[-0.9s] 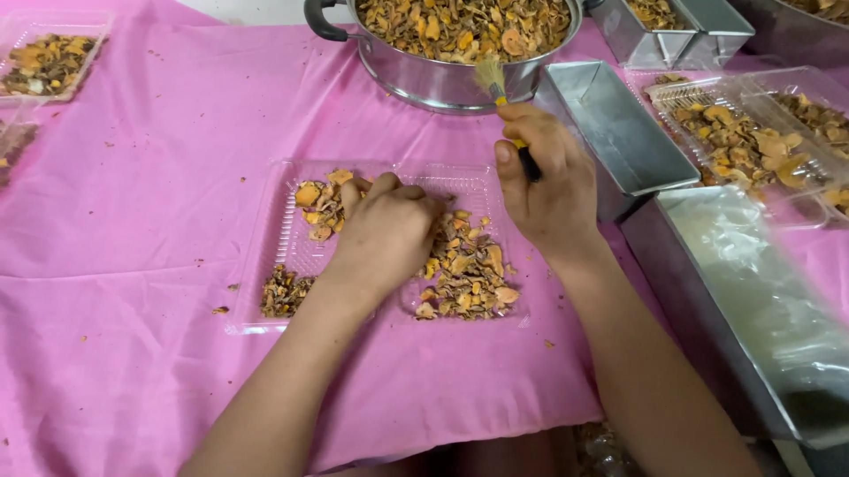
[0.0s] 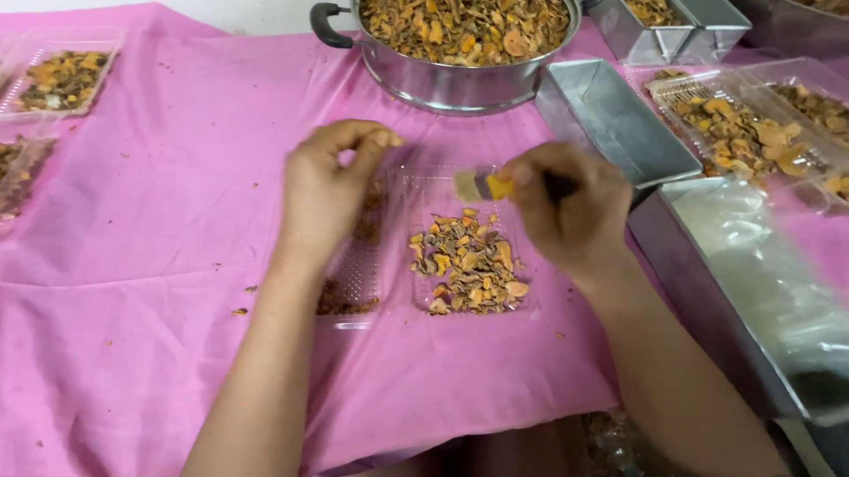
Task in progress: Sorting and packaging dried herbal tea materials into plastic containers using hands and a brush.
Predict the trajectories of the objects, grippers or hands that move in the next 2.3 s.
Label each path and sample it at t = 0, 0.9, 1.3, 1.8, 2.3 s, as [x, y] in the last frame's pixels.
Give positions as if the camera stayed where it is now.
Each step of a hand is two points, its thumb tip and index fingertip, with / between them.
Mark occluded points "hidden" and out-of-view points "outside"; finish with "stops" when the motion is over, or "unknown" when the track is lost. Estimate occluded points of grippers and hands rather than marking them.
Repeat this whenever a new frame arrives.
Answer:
left hand: [389, 143]/[399, 145] [434, 228]/[432, 230] [438, 221]/[431, 225] [450, 216]/[438, 211] [421, 189]/[435, 170]
right hand: [523, 165]/[520, 175] [523, 144]/[512, 160] [514, 148]/[505, 163] [516, 147]/[509, 161] [541, 156]/[517, 154]

